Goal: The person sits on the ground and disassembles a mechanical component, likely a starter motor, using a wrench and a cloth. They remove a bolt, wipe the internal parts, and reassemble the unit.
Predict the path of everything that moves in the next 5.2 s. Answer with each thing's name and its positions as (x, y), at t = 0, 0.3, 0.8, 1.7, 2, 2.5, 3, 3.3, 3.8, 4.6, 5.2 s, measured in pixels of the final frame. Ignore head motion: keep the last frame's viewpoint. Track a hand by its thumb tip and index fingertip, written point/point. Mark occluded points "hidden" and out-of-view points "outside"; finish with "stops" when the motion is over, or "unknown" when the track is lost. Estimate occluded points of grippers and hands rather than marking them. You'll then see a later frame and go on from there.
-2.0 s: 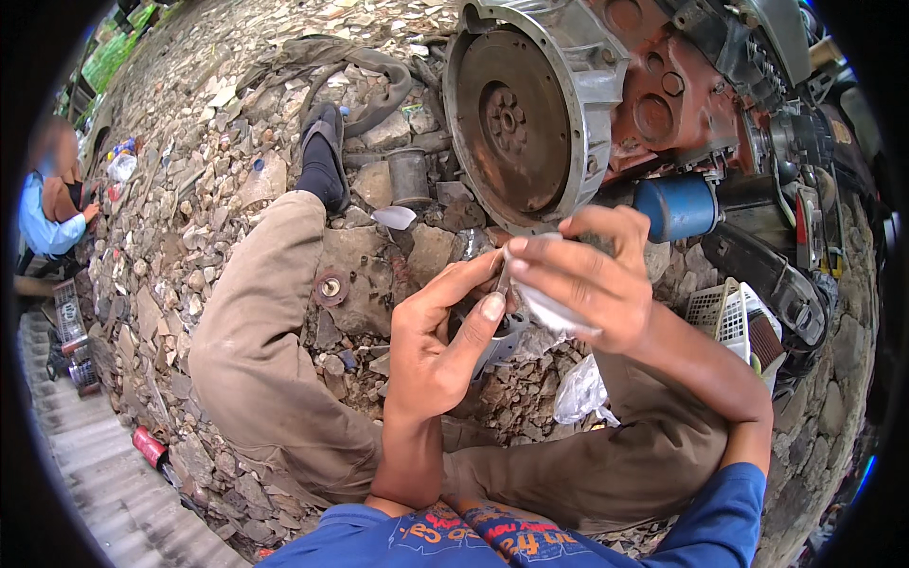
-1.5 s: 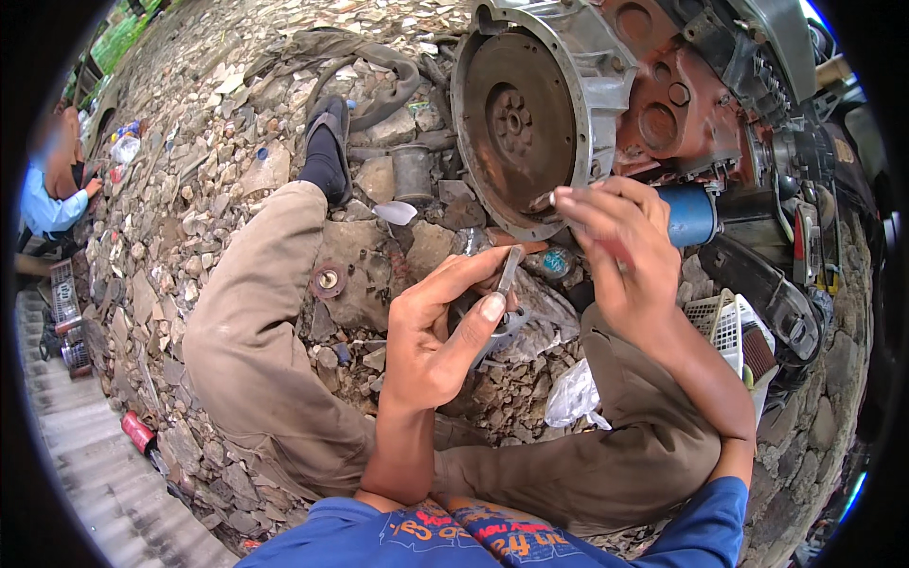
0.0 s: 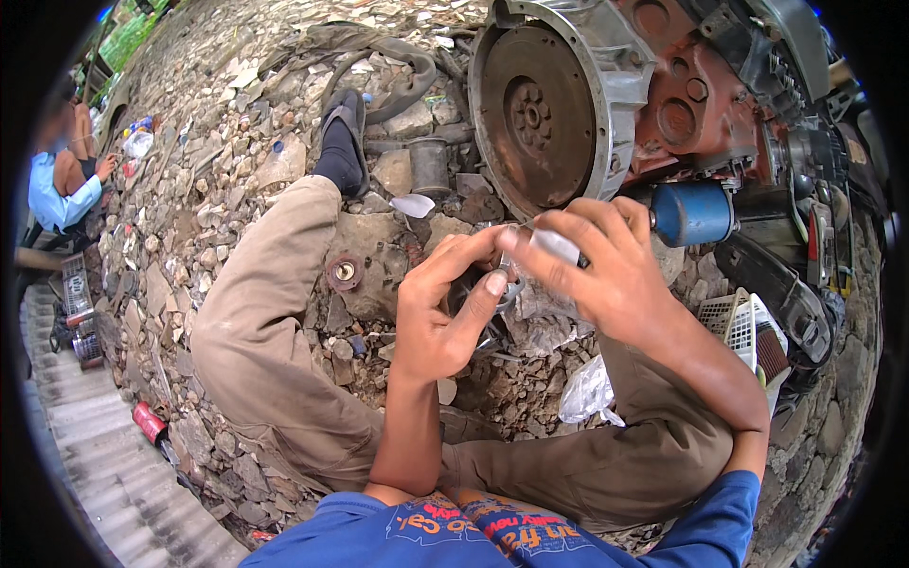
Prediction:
round metal pump body with lever arm: (489, 312) (498, 306) (534, 345) (529, 337) (525, 334) (514, 342) (509, 342) (509, 346) (496, 339) (504, 339) (504, 342)
red sandpaper piece with white backing: (557, 248) (601, 215) (620, 219) (643, 232) (570, 311) (598, 207) (547, 321) (582, 207) (537, 341) (553, 290) (541, 316)
left hand: (503, 281)/(498, 233) (510, 282)/(511, 231) (560, 317)/(534, 220) (572, 331)/(552, 305) (562, 336)/(555, 299) (556, 337)/(534, 320) (544, 340)/(548, 287) (549, 353)/(532, 327) (534, 350)/(535, 288) (548, 338)/(536, 305) (552, 328)/(541, 296)
right hand: (563, 274)/(516, 236) (583, 230)/(567, 186) (583, 235)/(557, 190) (615, 244)/(608, 213) (582, 306)/(563, 263) (593, 244)/(587, 210) (568, 314)/(543, 286) (597, 239)/(578, 212) (561, 318)/(532, 299) (563, 310)/(534, 276) (567, 292)/(536, 264)

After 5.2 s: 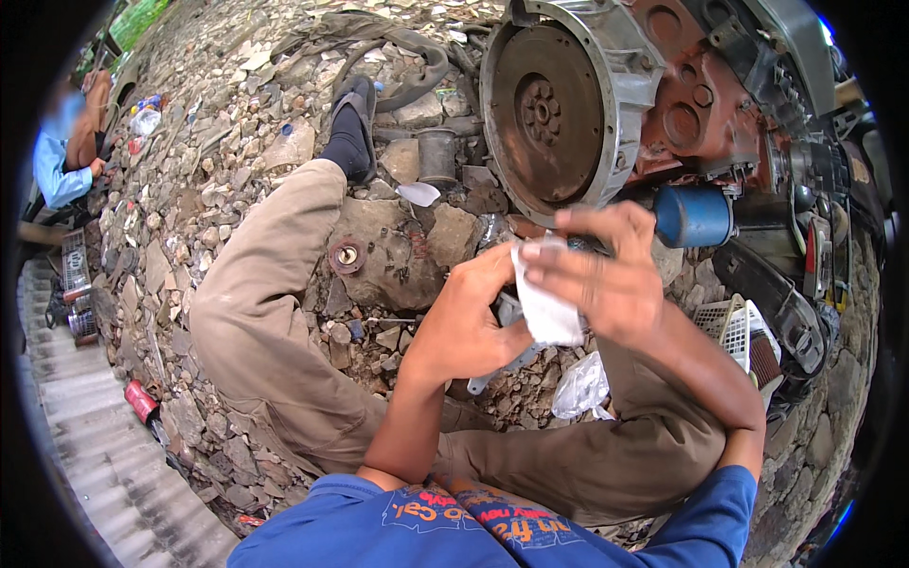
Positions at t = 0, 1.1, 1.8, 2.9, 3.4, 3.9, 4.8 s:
round metal pump body with lever arm: (508, 324) (420, 339) (415, 345) (421, 369) (421, 369) (421, 369) hidden
red sandpaper piece with white backing: (545, 301) (488, 302) (464, 281) stops
metal pump cover with glass bowl: hidden (476, 312) (477, 313) (458, 286) (450, 317) (458, 322) (434, 311)
dirty white cloth rag: (557, 298) (557, 298) (557, 298) (557, 298) (557, 298) (557, 298) (528, 297)
left hand: (555, 314)/(545, 282) (417, 285)/(416, 295) (432, 307)/(421, 295) (398, 255)/(430, 243) (436, 276)/(438, 269) (436, 299)/(434, 276) (397, 278)/(445, 283)
right hand: (570, 280)/(542, 250) (497, 299)/(494, 295) (473, 299)/(488, 287) (484, 263)/(457, 286) (470, 294)/(462, 317) (483, 291)/(454, 310) (514, 265)/(524, 239)

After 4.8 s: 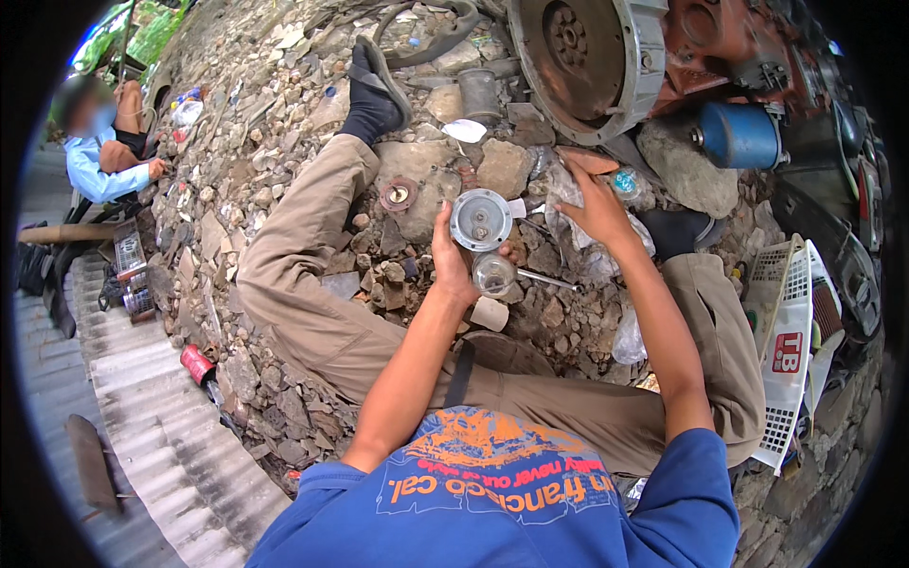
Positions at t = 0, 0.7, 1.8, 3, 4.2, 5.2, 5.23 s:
metal pump cover with glass bowl: (483, 233) (500, 229) (481, 217) (419, 239) (471, 221) (469, 213) (469, 212)
dirty white cloth rag: (579, 220) (510, 207) (628, 248) (604, 225) stops
left hand: (444, 202)/(493, 205) (466, 191)/(499, 178) (416, 175)/(502, 183) (428, 219)/(491, 195) (413, 182)/(478, 176) (465, 199)/(464, 187) (465, 198)/(463, 186)
right hand: (565, 193)/(573, 166) (508, 233)/(502, 212) (612, 210)/(615, 218) (543, 219)/(549, 205) (511, 214)/(506, 206) (496, 219)/(485, 198) (496, 218)/(485, 196)

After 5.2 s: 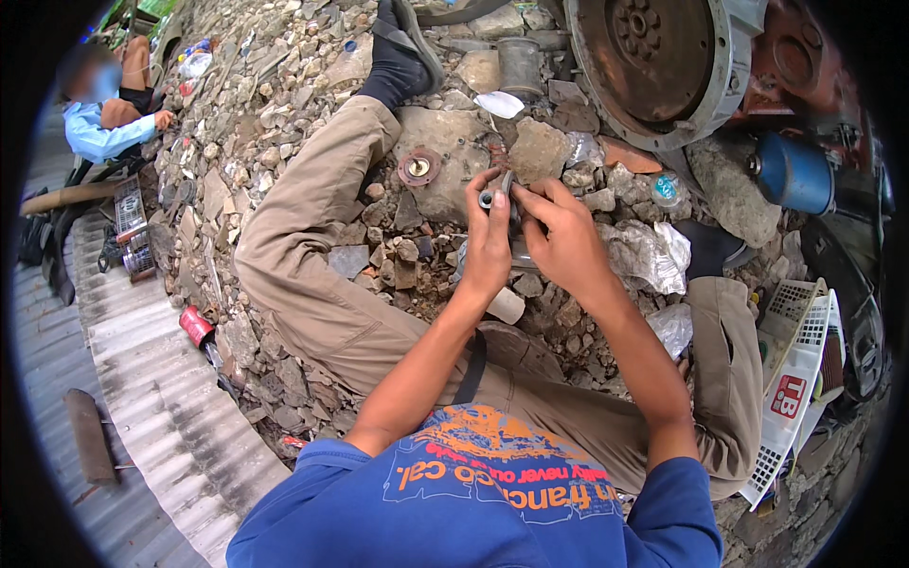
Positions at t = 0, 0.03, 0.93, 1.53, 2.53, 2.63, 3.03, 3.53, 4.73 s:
round metal pump body with lever arm: (462, 260) (462, 260) (462, 260) (462, 260) (462, 260) (462, 260) (462, 260) (462, 260) (464, 225)
red sandpaper piece with white backing: hidden hidden (551, 203) (519, 210) (540, 213) (542, 213) (549, 214) stops
metal pump cover with glass bowl: (500, 206) (499, 205) (511, 224) (511, 237) (519, 236) (511, 230) (487, 211) (486, 191) (561, 166)
left hand: (498, 192)/(496, 173) (498, 191)/(495, 172) (477, 183)/(523, 198) (491, 194)/(528, 207) (497, 195)/(531, 213) (484, 189)/(519, 204) (445, 174)/(501, 172) (441, 157)/(465, 141) (440, 206)/(465, 200)
right hand: (528, 216)/(519, 190) (528, 215)/(519, 188) (544, 216)/(537, 191) (524, 226)/(514, 210) (578, 213)/(583, 198) (569, 208)/(577, 183) (548, 191)/(546, 188) (511, 211)/(514, 184) (563, 191)/(582, 174)

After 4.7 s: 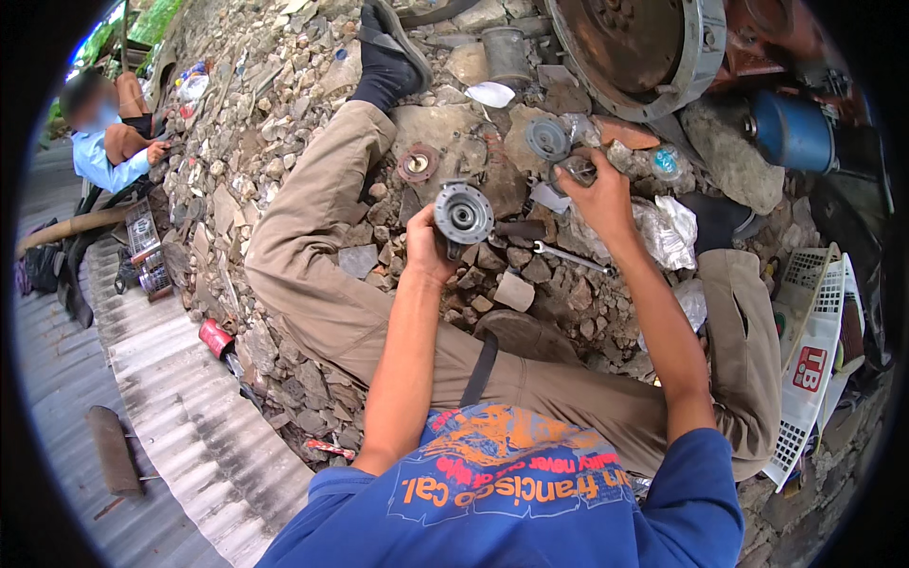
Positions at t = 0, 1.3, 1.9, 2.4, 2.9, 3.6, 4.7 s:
round metal pump body with lever arm: (463, 214) (453, 238) (486, 207) (477, 211) (469, 214) (456, 218) (413, 228)
screwdriver with dark brown handle: (517, 230) (517, 230) (517, 230) (517, 230) (517, 230) (508, 230) (496, 233)
left hand: (440, 199)/(464, 191) (436, 198)/(477, 183) (466, 186)/(477, 179) (471, 191)/(467, 183) (442, 193)/(464, 184) (429, 188)/(445, 188) (381, 204)/(384, 165)
right hand: (560, 173)/(579, 155) (559, 170)/(570, 166) (563, 188)/(578, 189) (569, 167)/(576, 160) (577, 217)/(583, 210) (532, 220)/(521, 200) (529, 226)/(514, 211)

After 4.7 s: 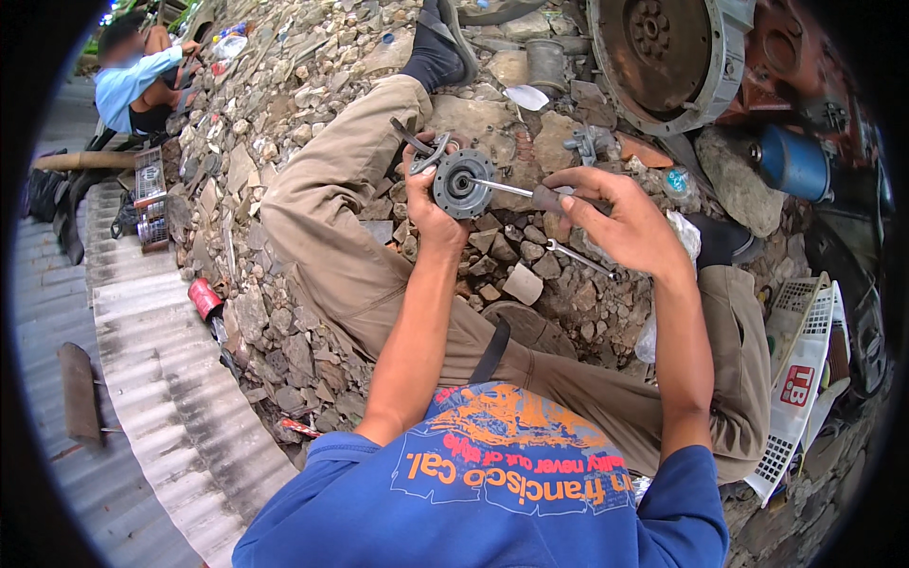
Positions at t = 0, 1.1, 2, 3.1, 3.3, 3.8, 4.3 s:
round metal pump body with lever arm: (462, 185) (461, 189) (469, 187) (478, 190) (475, 191) (475, 196) (478, 198)
screwdriver with dark brown handle: (543, 197) (526, 225) (543, 207) (563, 211) (573, 205) (566, 224) (573, 232)
left hand: (422, 169)/(429, 135) (428, 177)/(428, 140) (427, 173)/(437, 141) (440, 175)/(465, 147) (434, 174)/(463, 145) (429, 176)/(465, 145) (433, 175)/(472, 147)
right hand: (566, 201)/(551, 189) (545, 231)/(536, 220) (565, 202)/(548, 197) (580, 231)/(577, 206) (593, 224)/(590, 201) (590, 243)/(583, 216) (595, 244)/(594, 223)

